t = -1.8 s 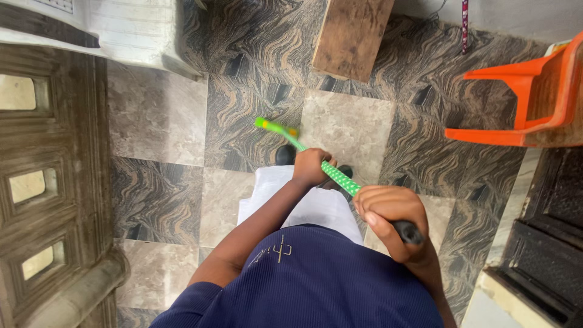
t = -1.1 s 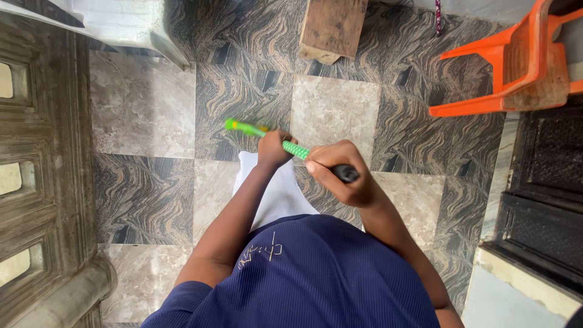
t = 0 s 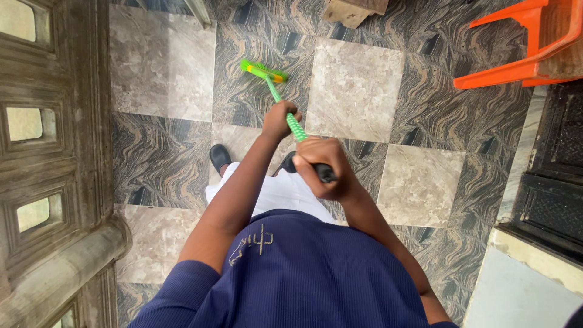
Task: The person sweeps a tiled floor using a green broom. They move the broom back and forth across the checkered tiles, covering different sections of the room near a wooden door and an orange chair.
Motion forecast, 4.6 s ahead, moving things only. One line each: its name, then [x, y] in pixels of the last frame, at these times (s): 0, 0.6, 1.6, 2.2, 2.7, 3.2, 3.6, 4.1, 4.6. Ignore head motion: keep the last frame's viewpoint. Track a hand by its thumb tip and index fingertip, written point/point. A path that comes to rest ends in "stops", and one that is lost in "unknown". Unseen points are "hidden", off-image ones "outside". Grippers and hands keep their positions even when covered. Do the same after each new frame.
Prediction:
green broom with dotted handle: [292, 122] [258, 130] [212, 82] [201, 104] [181, 104] [122, 101] [131, 151] [148, 180] [170, 214]
left hand: [301, 118]/[295, 117] [275, 134]/[271, 133] [239, 86]/[235, 87] [228, 108]/[224, 114] [209, 109]/[207, 113] [165, 101]/[163, 104] [172, 151]/[172, 150] [179, 171]/[174, 164] [205, 201]/[191, 198]
right hand: [299, 160]/[317, 169] [256, 139]/[265, 146] [174, 112]/[197, 120] [180, 109]/[193, 112] [150, 109]/[178, 110] [63, 148]/[85, 145] [79, 176]/[88, 177] [123, 248]/[137, 247] [158, 284]/[175, 281]

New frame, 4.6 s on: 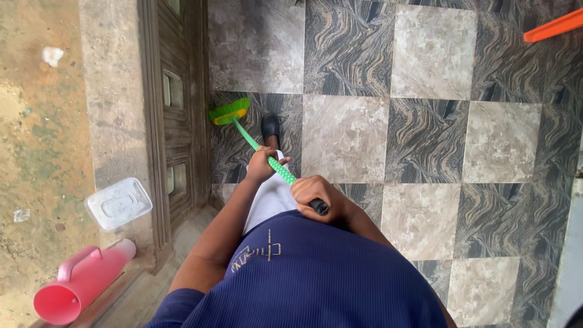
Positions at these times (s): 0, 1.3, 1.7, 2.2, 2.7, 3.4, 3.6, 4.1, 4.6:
green broom with dotted handle: [274, 164] [225, 150] [243, 142] [293, 132] [333, 174] [352, 174] [358, 168] [372, 175] [379, 163]
left hand: [289, 161]/[274, 163] [246, 150]/[240, 152] [250, 151]/[249, 143] [289, 133]/[288, 132] [316, 181]/[314, 176] [337, 182]/[330, 175] [340, 173]/[336, 165] [352, 184]/[355, 177] [375, 171]/[362, 165]
right hand: [300, 205]/[315, 201] [220, 178]/[226, 186] [238, 155]/[240, 158] [309, 156]/[310, 160] [364, 186]/[372, 190] [378, 189]/[385, 203] [394, 199]/[405, 218] [406, 195]/[408, 210] [403, 191]/[404, 205]

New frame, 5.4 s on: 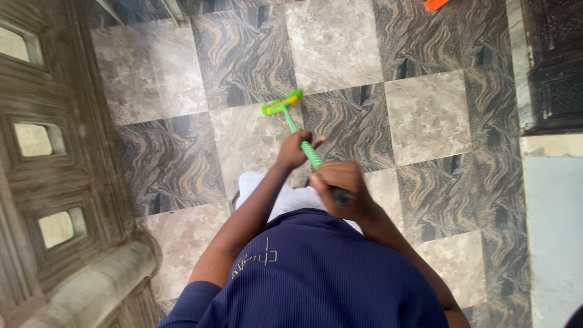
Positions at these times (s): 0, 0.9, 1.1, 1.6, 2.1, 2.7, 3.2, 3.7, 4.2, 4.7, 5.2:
green broom with dotted handle: [307, 148] [343, 137] [337, 151] [338, 157] [375, 163] [409, 170] [424, 136] [453, 171] [432, 166] [447, 129] [470, 148]
left hand: [321, 141]/[307, 147] [349, 139]/[339, 133] [340, 154]/[337, 146] [344, 155]/[335, 152] [370, 164]/[363, 157] [396, 166]/[389, 164] [409, 131]/[396, 129] [431, 164]/[421, 167] [414, 170]/[409, 164] [426, 135]/[423, 128] [444, 152]/[439, 150]
right hand: [312, 178]/[322, 187] [359, 159]/[372, 172] [353, 155]/[367, 171] [344, 181]/[347, 185] [405, 159]/[407, 171] [452, 167]/[465, 188] [468, 175]/[483, 188] [523, 189]/[533, 207] [481, 186]/[497, 203] [497, 154]/[507, 173] [542, 163]/[554, 185]

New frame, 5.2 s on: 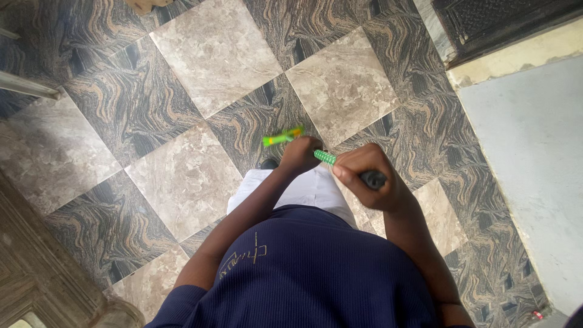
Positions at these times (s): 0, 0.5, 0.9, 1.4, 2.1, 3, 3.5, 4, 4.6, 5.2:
green broom with dotted handle: [320, 155] [319, 154] [331, 139] [359, 150] [363, 141] [382, 124] [383, 129] [386, 99] [417, 77] [473, 86]
left hand: [322, 154]/[319, 153] [322, 161]/[318, 155] [331, 137]/[325, 139] [351, 158]/[348, 154] [354, 148]/[351, 141] [376, 123]/[367, 122] [376, 136]/[370, 137] [380, 102]/[372, 106] [400, 86]/[393, 90] [440, 103]/[433, 107]
right hand: [338, 171]/[357, 186] [332, 165]/[342, 178] [379, 159]/[395, 170] [401, 162]/[427, 165] [396, 151]/[419, 160] [436, 160]/[458, 166] [436, 132]/[445, 150] [428, 119]/[442, 132] [493, 79]/[510, 86] outside

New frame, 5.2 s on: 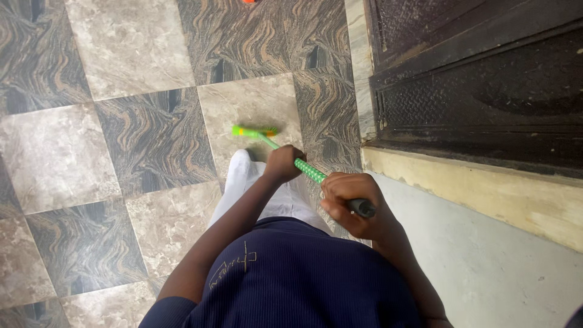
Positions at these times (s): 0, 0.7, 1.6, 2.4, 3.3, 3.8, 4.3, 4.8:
green broom with dotted handle: [301, 165] [298, 158] [308, 140] [394, 141] [394, 167] [363, 198] [373, 229] [399, 231]
left hand: [305, 161]/[300, 163] [305, 159]/[301, 160] [314, 140]/[307, 140] [380, 141]/[375, 139] [386, 162]/[379, 161] [358, 188]/[355, 187] [364, 212]/[361, 210] [389, 212]/[384, 206]
right hand: [326, 206]/[348, 210] [323, 176]/[328, 179] [330, 193]/[354, 195] [456, 174]/[470, 184] [430, 197]/[435, 212] [390, 227]/[402, 239] [427, 258]/[443, 276] [451, 297]/[462, 313]

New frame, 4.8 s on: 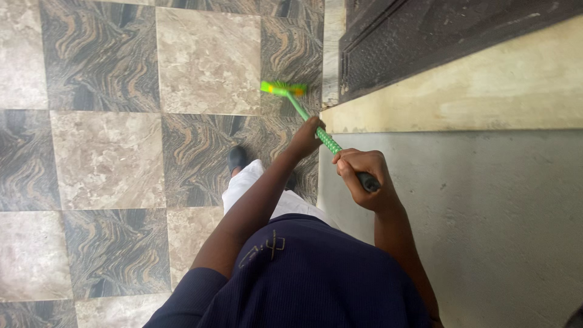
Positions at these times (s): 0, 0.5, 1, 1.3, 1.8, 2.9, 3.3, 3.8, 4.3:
green broom with dotted handle: [322, 135] [350, 188] [323, 182] [311, 186] [271, 156] [232, 133] [230, 132] [219, 103] [237, 124]
left hand: [326, 138]/[322, 132] [354, 177]/[338, 181] [326, 169]/[323, 173] [317, 169]/[309, 177] [288, 151]/[284, 152] [256, 121]/[252, 131] [253, 130]/[247, 135] [245, 96]/[242, 108] [261, 133]/[257, 134]
right hand: [342, 163]/[350, 181] [405, 210]/[415, 226] [349, 198]/[360, 212] [345, 193]/[362, 216] [268, 168]/[278, 182] [219, 149]/[229, 159] [210, 143]/[222, 149] [204, 111]/[222, 121] [214, 98]/[235, 117]

